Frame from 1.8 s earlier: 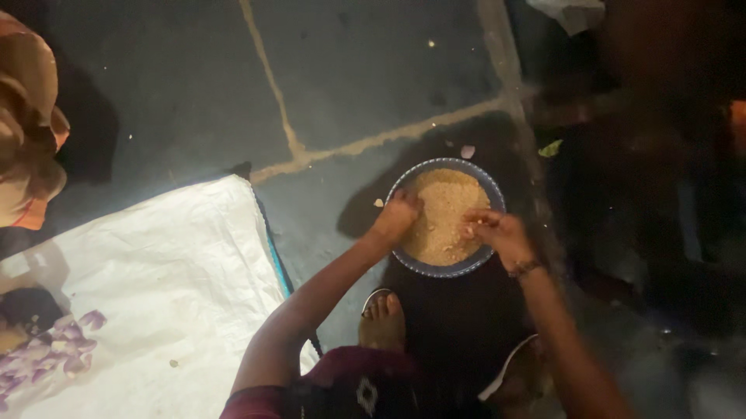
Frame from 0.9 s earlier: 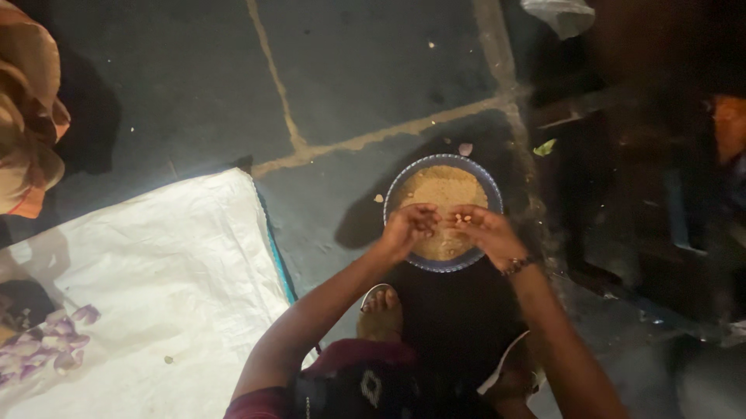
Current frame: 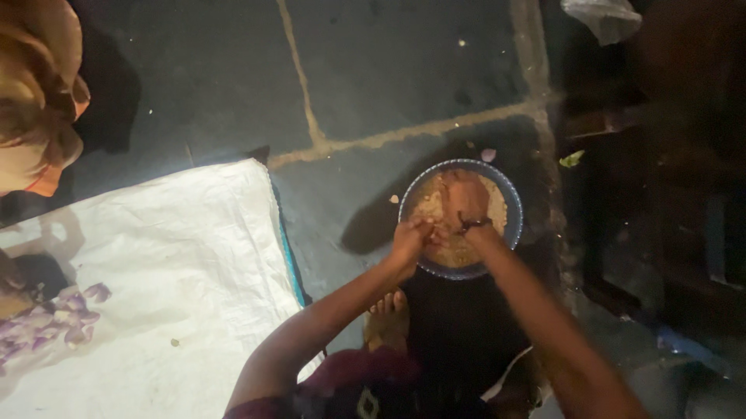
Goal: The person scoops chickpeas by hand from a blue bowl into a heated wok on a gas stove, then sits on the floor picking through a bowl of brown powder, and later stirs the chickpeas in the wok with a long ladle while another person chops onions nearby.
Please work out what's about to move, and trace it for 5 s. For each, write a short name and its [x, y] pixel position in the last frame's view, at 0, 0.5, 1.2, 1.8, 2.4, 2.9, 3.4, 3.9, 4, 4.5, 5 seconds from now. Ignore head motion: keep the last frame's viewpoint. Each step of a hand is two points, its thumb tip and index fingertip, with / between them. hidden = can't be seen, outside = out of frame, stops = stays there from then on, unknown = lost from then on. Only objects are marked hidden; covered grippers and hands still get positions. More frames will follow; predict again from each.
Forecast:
handful of chickpeas: [429, 236] [427, 237] [430, 244] [428, 251] [429, 252] [423, 245] [425, 254] [432, 254] [434, 252] [424, 241] [427, 253]
left hand: [432, 221]/[440, 222] [425, 217]/[438, 224] [428, 229]/[437, 233] [428, 233]/[435, 241] [428, 235]/[436, 241] [424, 229]/[431, 230] [426, 239]/[434, 241] [431, 239]/[439, 243] [433, 238]/[441, 240] [420, 230]/[430, 230] [426, 237]/[434, 243]
right hand: [441, 182]/[444, 171] [460, 198]/[467, 200] [438, 201]/[429, 190] [438, 195]/[439, 186] [449, 226]/[447, 215] [440, 214]/[438, 211] [452, 215]/[448, 206] [468, 226]/[469, 215] [467, 238]/[463, 222] [448, 225]/[455, 221] [455, 228]/[450, 208]

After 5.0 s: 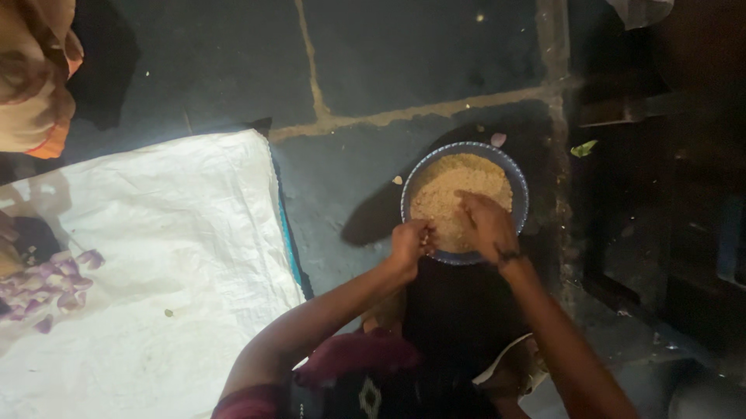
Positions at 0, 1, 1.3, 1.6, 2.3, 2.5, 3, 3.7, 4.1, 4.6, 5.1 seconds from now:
right hand: [456, 213]/[453, 193] [452, 209]/[453, 196] [421, 208]/[420, 195] [456, 201]/[459, 192] [424, 220]/[422, 215] [455, 213]/[451, 201] [495, 225]/[498, 206] [466, 222]/[468, 203] [502, 195]/[487, 198] [475, 193]/[460, 201] [487, 208]/[461, 211]

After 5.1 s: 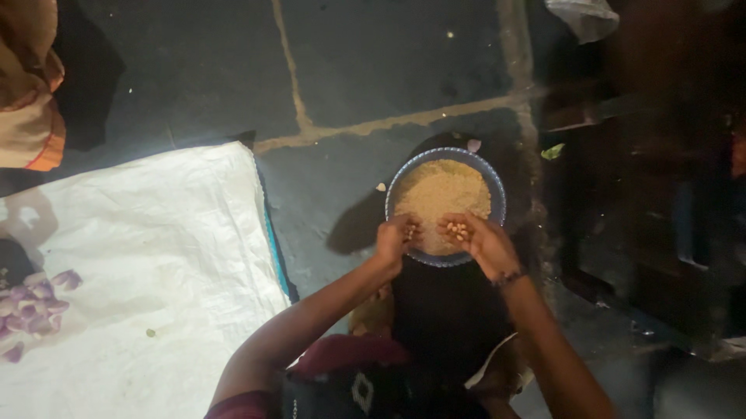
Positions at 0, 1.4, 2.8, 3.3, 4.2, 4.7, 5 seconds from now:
handful of chickpeas: [411, 232] [414, 246] hidden hidden [364, 240] [373, 244] [381, 242]
left hand: [411, 214]/[421, 222] [415, 218]/[414, 239] [392, 231]/[391, 244] [421, 204]/[421, 218] [371, 205]/[383, 223] [376, 208]/[371, 231] [380, 208]/[377, 233]
right hand: [468, 211]/[444, 216] [482, 218]/[480, 205] [438, 250]/[443, 213] [414, 235]/[420, 210] [419, 197]/[407, 207] [421, 205]/[412, 211] [436, 200]/[425, 208]

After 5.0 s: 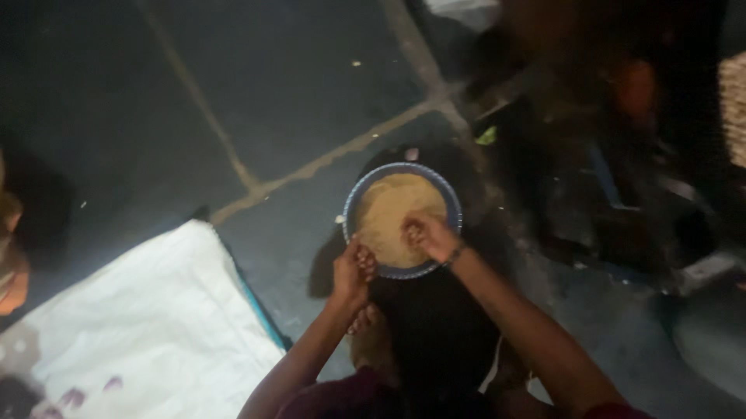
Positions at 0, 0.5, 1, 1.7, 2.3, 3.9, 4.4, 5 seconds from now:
handful of chickpeas: [366, 263] [369, 258] [423, 218] [599, 85] hidden hidden hidden hidden
left hand: [356, 231]/[360, 255] [358, 231]/[370, 248] [408, 258]/[406, 243] [626, 24]/[613, 70] outside [613, 164]/[647, 117] unknown
right hand: [407, 208]/[398, 218] [424, 196]/[402, 222] [373, 255]/[375, 263] outside [702, 172]/[675, 165] unknown

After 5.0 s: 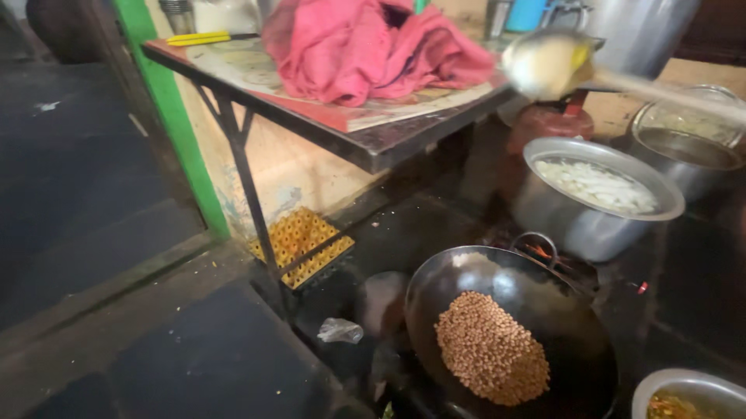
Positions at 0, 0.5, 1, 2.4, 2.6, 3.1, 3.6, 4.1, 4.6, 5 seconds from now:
long steel ladle: [618, 81] [483, 287] [431, 321] [294, 69] [299, 66] [198, 70] [395, 205] [631, 322] [551, 364] [601, 347]
pink cloth: [367, 52] hidden hidden [367, 38] [369, 38] [333, 39] [360, 99] hidden hidden hidden
left hand: outside/[375, 414] [530, 332]/[525, 314] [469, 337]/[461, 330] [290, 98]/[282, 91] [287, 104]/[284, 81] [181, 124]/[177, 93] [380, 277]/[373, 262] [424, 362]/[417, 350] [363, 367]/[356, 356] [347, 375]/[339, 363]
right hand: [709, 153]/[707, 152] [603, 329]/[596, 336] [538, 369]/[525, 352] [361, 14]/outside [365, 55]/[361, 30] [353, 71]/[355, 54] [516, 348]/[502, 314] outside/[692, 409] [622, 414]/[593, 373] [644, 401]/[654, 405]

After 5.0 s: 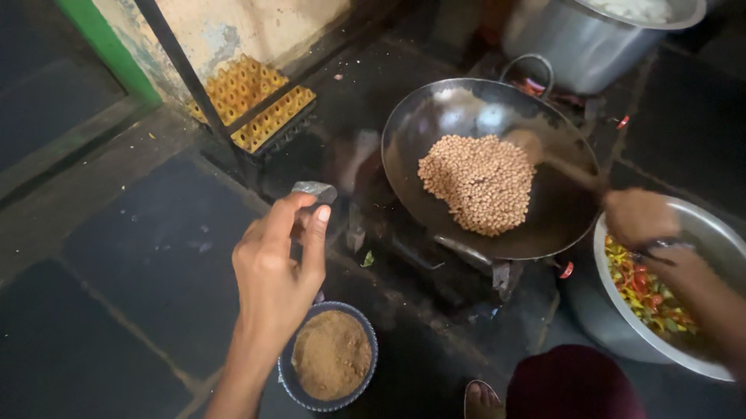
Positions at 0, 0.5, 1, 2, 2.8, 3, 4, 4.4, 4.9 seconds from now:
long steel ladle: [577, 177] [561, 230] [567, 161] [510, 235] [583, 197] [569, 187] [308, 219] [302, 232] [347, 209]
left hand: [322, 210]/[311, 198] [281, 211]/[266, 200] [290, 221]/[274, 209] [312, 202]/[297, 190] [296, 212]/[280, 202] [349, 243]/[341, 230] [338, 244]/[323, 225] [321, 254]/[315, 235] [396, 273]/[355, 229]
right hand: [608, 219]/[615, 222] [655, 264]/[625, 234] [618, 196]/[617, 180] [582, 284]/[581, 277] [632, 246]/[643, 246] [626, 256]/[632, 222] [490, 217]/[492, 210] [563, 194]/[548, 195] [590, 271]/[545, 253]

